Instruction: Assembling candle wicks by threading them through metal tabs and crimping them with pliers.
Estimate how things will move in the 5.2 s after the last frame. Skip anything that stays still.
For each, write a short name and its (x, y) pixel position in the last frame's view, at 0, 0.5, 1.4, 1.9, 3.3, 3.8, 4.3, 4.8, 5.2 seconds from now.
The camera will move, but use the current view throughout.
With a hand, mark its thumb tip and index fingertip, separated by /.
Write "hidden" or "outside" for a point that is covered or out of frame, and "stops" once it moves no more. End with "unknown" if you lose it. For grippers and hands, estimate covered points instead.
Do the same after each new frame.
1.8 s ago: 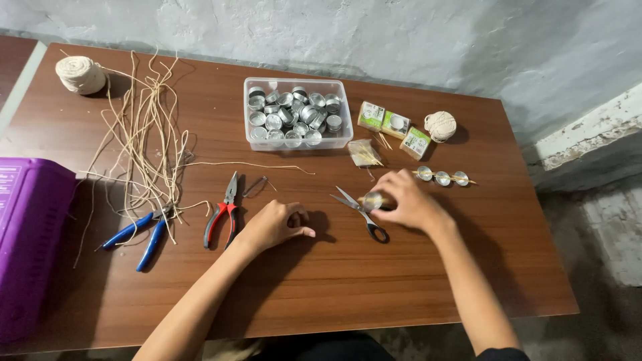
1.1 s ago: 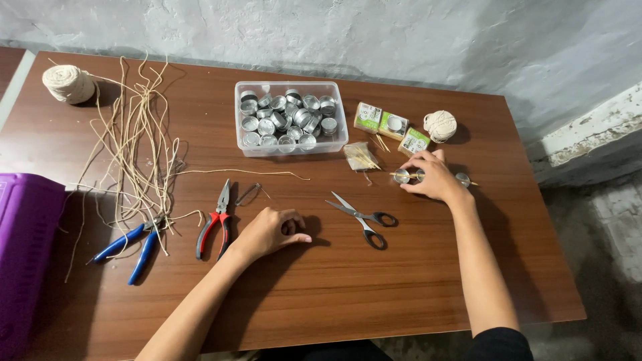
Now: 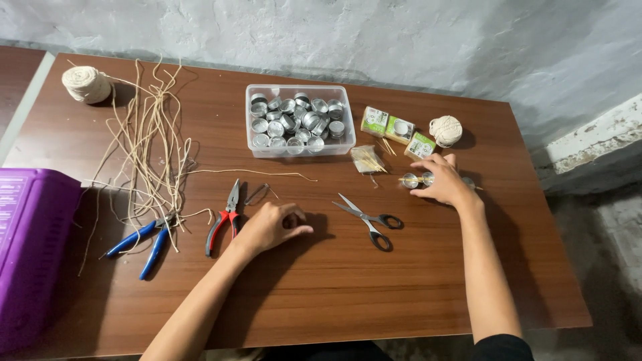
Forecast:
small metal tealight cup: hidden hidden (312, 189) (313, 228) stops
black-handled scissors: (366, 220) (366, 220) (366, 220) (366, 220) (363, 222) (367, 227) (310, 206) (310, 218) (310, 217)
short piece of wick: (274, 193) (274, 193) (274, 193) hidden (286, 189) (284, 187) (295, 190) (293, 185) (298, 189)
left hand: (308, 233)/(304, 222) (301, 220)/(291, 215) (296, 215)/(286, 209) (259, 201)/(249, 186) (279, 189)/(285, 185) (276, 187)/(281, 182) (286, 195)/(290, 191) (279, 189)/(285, 184) (281, 193)/(288, 189)
right hand: (410, 197)/(412, 169) (333, 124)/(332, 116) (316, 205)/(309, 185) (317, 239)/(308, 205) (379, 245)/(377, 222) (372, 251)/(372, 224) (316, 232)/(316, 206) (316, 227)/(307, 233) (309, 232)/(304, 227)

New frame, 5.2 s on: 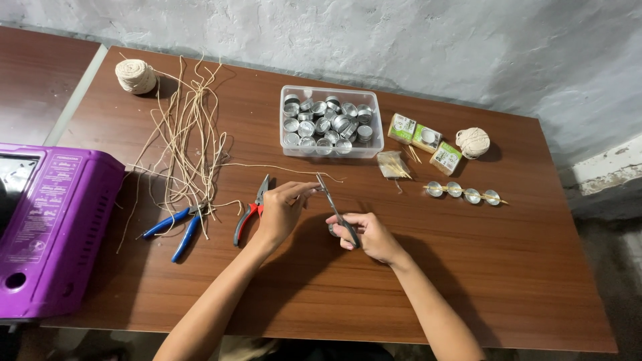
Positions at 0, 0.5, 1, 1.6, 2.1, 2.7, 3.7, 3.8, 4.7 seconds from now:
black-handled scissors: (338, 215) (340, 218) (355, 242) (359, 247) (392, 218) (393, 212) (268, 221) (268, 228) (289, 219)
short piece of wick: (326, 188) (344, 191) (360, 217) hidden hidden hidden hidden hidden hidden
left hand: (310, 189)/(318, 186) (314, 193)/(320, 188) (337, 222)/(342, 214) (325, 210)/(332, 205) (310, 215)/(312, 185) (316, 205)/(306, 188) (288, 244)/(265, 235) (287, 248)/(265, 238) (340, 243)/(339, 235)
right hand: (334, 230)/(329, 224) (340, 240)/(333, 232) (355, 266)/(348, 260) (355, 262)/(350, 262) (401, 239)/(403, 216) (394, 231)/(397, 209) (370, 239)/(366, 227) (369, 240)/(368, 230) (353, 237)/(358, 238)

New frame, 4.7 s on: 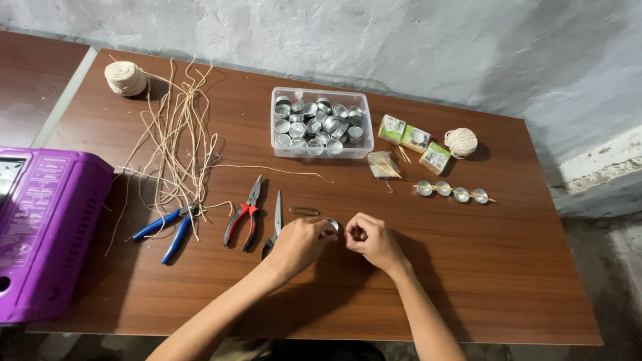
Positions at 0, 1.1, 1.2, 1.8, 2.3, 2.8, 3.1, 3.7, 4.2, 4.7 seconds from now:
wooden toothpick: hidden (393, 169) (395, 170) (370, 194) (325, 211) stops
left hand: (331, 241)/(330, 233) (314, 212)/(314, 209) (315, 211)/(314, 209) (318, 206)/(322, 205) (326, 209)/(326, 209) (328, 211)/(325, 208) (329, 211)/(325, 207) (330, 215)/(327, 210) stops
right hand: (345, 235)/(350, 236) (400, 180)/(402, 181) (403, 180)/(404, 181) (380, 208)/(380, 207) (336, 226)/(338, 228) (326, 225)/(326, 218) (329, 224)/(326, 217) (332, 223)/(328, 220) stops

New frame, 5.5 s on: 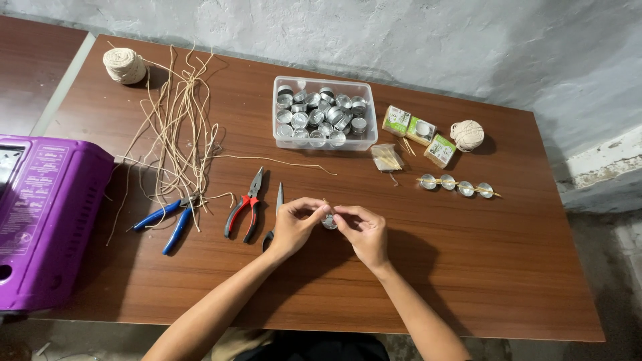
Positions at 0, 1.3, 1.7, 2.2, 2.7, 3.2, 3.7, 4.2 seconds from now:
left hand: (332, 208)/(329, 203) (332, 207)/(332, 200) (332, 209)/(331, 201) (330, 208)/(329, 199) (325, 205)/(323, 199) (318, 203)/(316, 199) stops
right hand: (333, 218)/(333, 208) (333, 217)/(331, 201) (332, 218)/(330, 203) (338, 218)/(339, 202) (335, 217)/(337, 203) (416, 167)/(414, 161) (408, 170)/(407, 171) (402, 173)/(402, 172)

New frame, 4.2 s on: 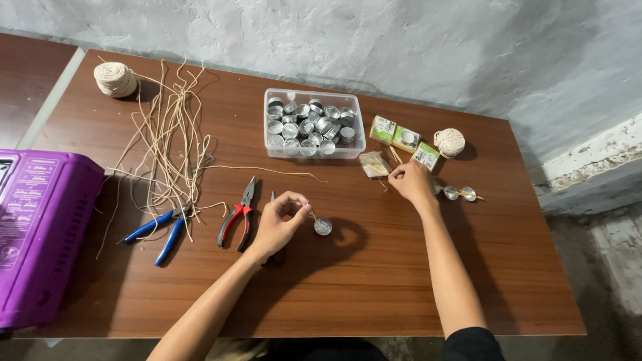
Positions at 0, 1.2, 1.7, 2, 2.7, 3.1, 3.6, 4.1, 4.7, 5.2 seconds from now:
wooden toothpick: (313, 214) (318, 213) (315, 215) (317, 213) (311, 213) (311, 214) (322, 226) (321, 231) (324, 221) (328, 219)
wooden toothpick: (385, 176) (324, 214) (318, 216) (319, 215) (312, 214) (312, 215) (323, 227) (322, 231) (325, 221) (329, 219)
left hand: (310, 208)/(308, 204) (313, 203)/(313, 201) (314, 208)/(312, 203) (320, 212)/(317, 203) (312, 208)/(308, 197) (312, 208)/(307, 194) (330, 222)/(329, 212) (326, 229)/(324, 211) (328, 229)/(317, 212) (329, 225)/(324, 210)
right hand: (391, 179)/(391, 178) (334, 225)/(337, 225) (320, 226)/(321, 217) (321, 223)/(319, 221) (335, 248)/(336, 243) (332, 250)/(341, 247) (336, 232)/(340, 233) (334, 232)/(340, 230) (328, 226)/(327, 221) (329, 223)/(330, 218)

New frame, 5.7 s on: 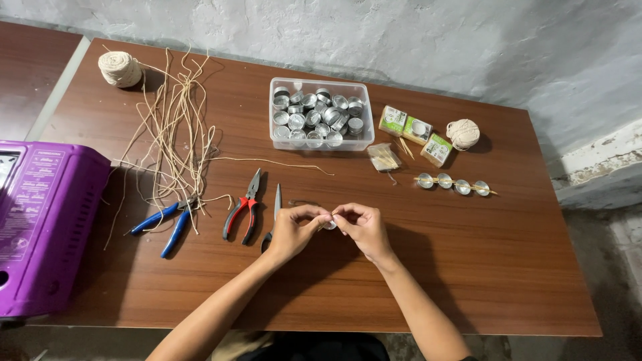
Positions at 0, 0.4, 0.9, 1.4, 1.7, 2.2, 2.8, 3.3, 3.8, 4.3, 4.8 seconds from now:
left hand: (335, 219)/(333, 212) (333, 216)/(334, 214) (335, 218)/(334, 211) (332, 219)/(320, 205) (333, 219)/(325, 206) (334, 219)/(337, 210) (328, 217)/(335, 211) (330, 217)/(334, 212) (326, 216)/(326, 207) stops

